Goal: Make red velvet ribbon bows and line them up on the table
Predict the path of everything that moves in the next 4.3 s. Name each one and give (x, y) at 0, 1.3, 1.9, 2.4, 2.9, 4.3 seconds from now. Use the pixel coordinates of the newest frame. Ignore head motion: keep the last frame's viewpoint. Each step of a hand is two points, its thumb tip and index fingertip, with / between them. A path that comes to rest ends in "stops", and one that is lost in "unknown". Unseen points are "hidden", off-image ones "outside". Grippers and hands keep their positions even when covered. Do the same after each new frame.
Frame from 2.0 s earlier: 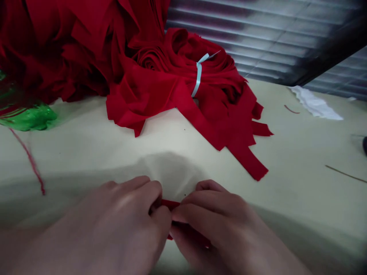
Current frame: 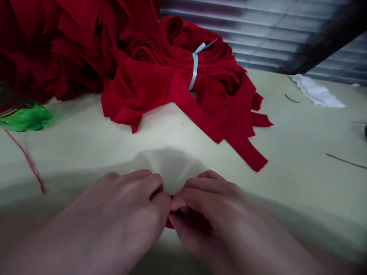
left hand: (155, 208)/(159, 224) (155, 206)/(160, 220) (152, 209)/(159, 218) (153, 202)/(160, 216) (153, 201)/(160, 216) (150, 200)/(164, 207)
right hand: (175, 209)/(176, 226) (174, 208)/(177, 222) (175, 205)/(172, 218) (174, 209)/(178, 218) (178, 195)/(179, 209) (179, 204)/(175, 217)

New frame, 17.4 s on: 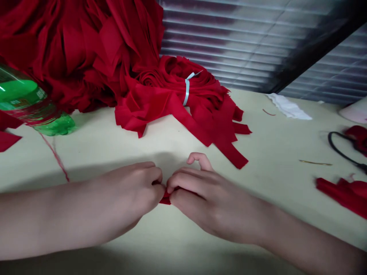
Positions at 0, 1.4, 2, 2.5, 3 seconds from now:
folded red velvet ribbon strip: (166, 196) (169, 195) (168, 188) (167, 190) (166, 191)
right hand: (184, 187)/(180, 203) (181, 185)/(177, 199) (183, 209)/(178, 220) (176, 200)/(174, 204) (179, 189)/(174, 202)

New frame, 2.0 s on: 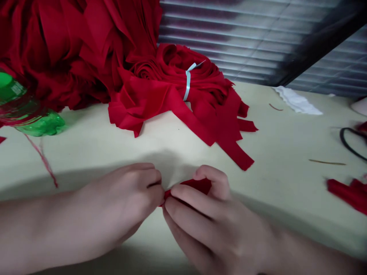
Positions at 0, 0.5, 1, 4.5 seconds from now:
left hand: (149, 202)/(155, 211) (142, 200)/(149, 209) unknown
right hand: (184, 222)/(178, 231) (175, 209)/(173, 211) (178, 195)/(174, 210) (179, 205)/(179, 220)

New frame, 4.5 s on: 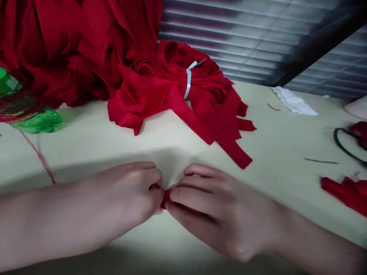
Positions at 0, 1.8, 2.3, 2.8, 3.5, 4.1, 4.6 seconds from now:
folded red velvet ribbon strip: (165, 199) (164, 204) (164, 208) (159, 205) (159, 196) (163, 197) (164, 198)
right hand: (180, 202)/(180, 217) (176, 208)/(190, 225) (177, 200)/(166, 208) (168, 202)/(167, 208) (178, 188)/(170, 196) (179, 186)/(170, 193) (170, 201)/(171, 212)

